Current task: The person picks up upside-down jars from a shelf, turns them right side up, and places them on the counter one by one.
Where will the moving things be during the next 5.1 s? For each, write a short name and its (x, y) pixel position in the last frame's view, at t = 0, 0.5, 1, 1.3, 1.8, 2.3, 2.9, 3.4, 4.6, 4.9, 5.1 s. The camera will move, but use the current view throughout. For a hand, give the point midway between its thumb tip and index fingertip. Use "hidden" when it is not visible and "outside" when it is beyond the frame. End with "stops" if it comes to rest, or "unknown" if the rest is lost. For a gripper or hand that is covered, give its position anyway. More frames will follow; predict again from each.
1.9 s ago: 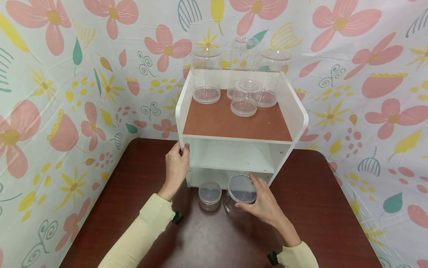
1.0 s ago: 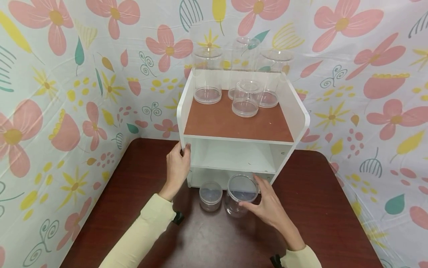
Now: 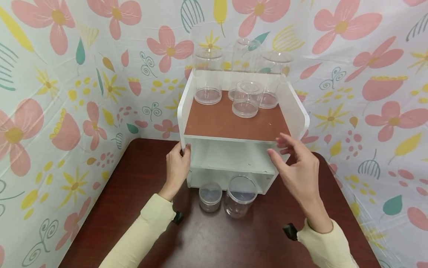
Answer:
small clear plastic jar with lid: (247, 99) (247, 99) (247, 99) (246, 99) (246, 99) (247, 100) (261, 108) (277, 126) (274, 162) (269, 166) (265, 168)
right hand: (281, 143) (274, 117) (264, 105) (259, 98) (257, 91) (257, 92) (276, 97) (291, 120) (290, 161) (285, 164) (281, 166)

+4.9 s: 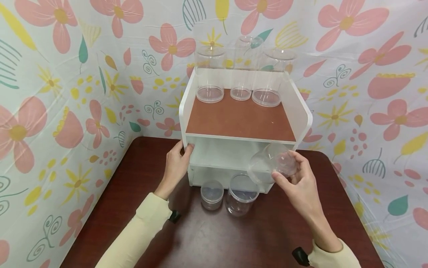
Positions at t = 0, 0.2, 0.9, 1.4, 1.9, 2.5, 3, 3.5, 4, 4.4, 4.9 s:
small clear plastic jar with lid: (272, 165) (267, 167) (257, 173) (249, 176) (241, 180) (234, 183) (226, 181) (219, 179) (210, 178) (199, 179) (187, 178)
left hand: (199, 142) (197, 142) (209, 159) (225, 173) (230, 182) (234, 186) (227, 184) (219, 181) (208, 177) (196, 177) (185, 176)
right hand: (287, 163) (283, 165) (274, 171) (266, 175) (258, 178) (250, 182) (259, 178) (287, 167) (299, 157) (297, 151) (293, 150)

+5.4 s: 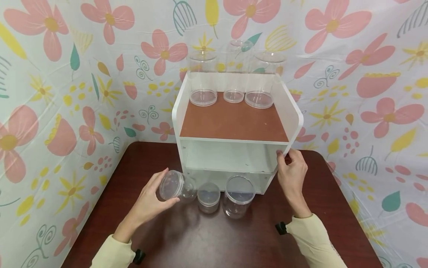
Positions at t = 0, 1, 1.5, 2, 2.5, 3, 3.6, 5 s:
small clear plastic jar with lid: (177, 187) (183, 198) stops
left hand: (180, 184) (189, 192) (191, 193) (192, 195) (193, 195) (192, 190) (190, 177) (210, 66)

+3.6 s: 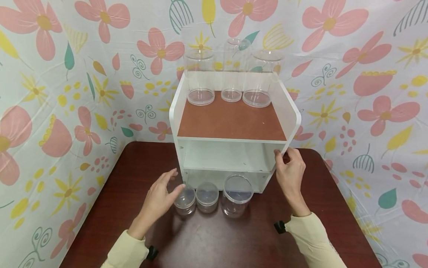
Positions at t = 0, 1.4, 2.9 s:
left hand: (188, 177) (207, 65) (205, 56)

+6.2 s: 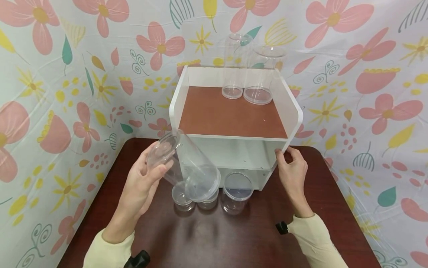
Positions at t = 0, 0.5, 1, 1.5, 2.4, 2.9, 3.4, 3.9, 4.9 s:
large tall clear plastic jar with lid: (185, 165) (192, 173) (198, 176) (208, 177) (217, 177) (220, 177) (226, 179) (241, 178) (279, 177)
left hand: (171, 153) (179, 162) (183, 165) (190, 165) (196, 168) (198, 170) (189, 162) (182, 152) (189, 140)
right hand: (287, 149) (291, 154) (277, 166) (250, 184) (236, 193) (242, 190) (252, 186) (270, 181) (309, 178)

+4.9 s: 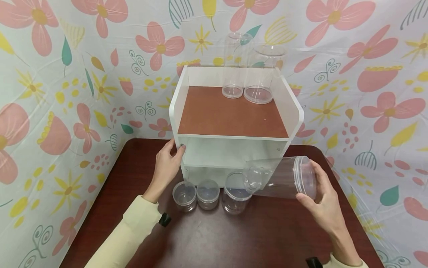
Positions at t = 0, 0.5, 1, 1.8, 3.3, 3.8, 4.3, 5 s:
large tall clear plastic jar with lid: (280, 177) (287, 183) (290, 185) (272, 193) (267, 196) stops
right hand: (310, 178) (309, 179) (307, 180) (286, 188) (281, 189) (298, 167) (308, 144) (308, 82)

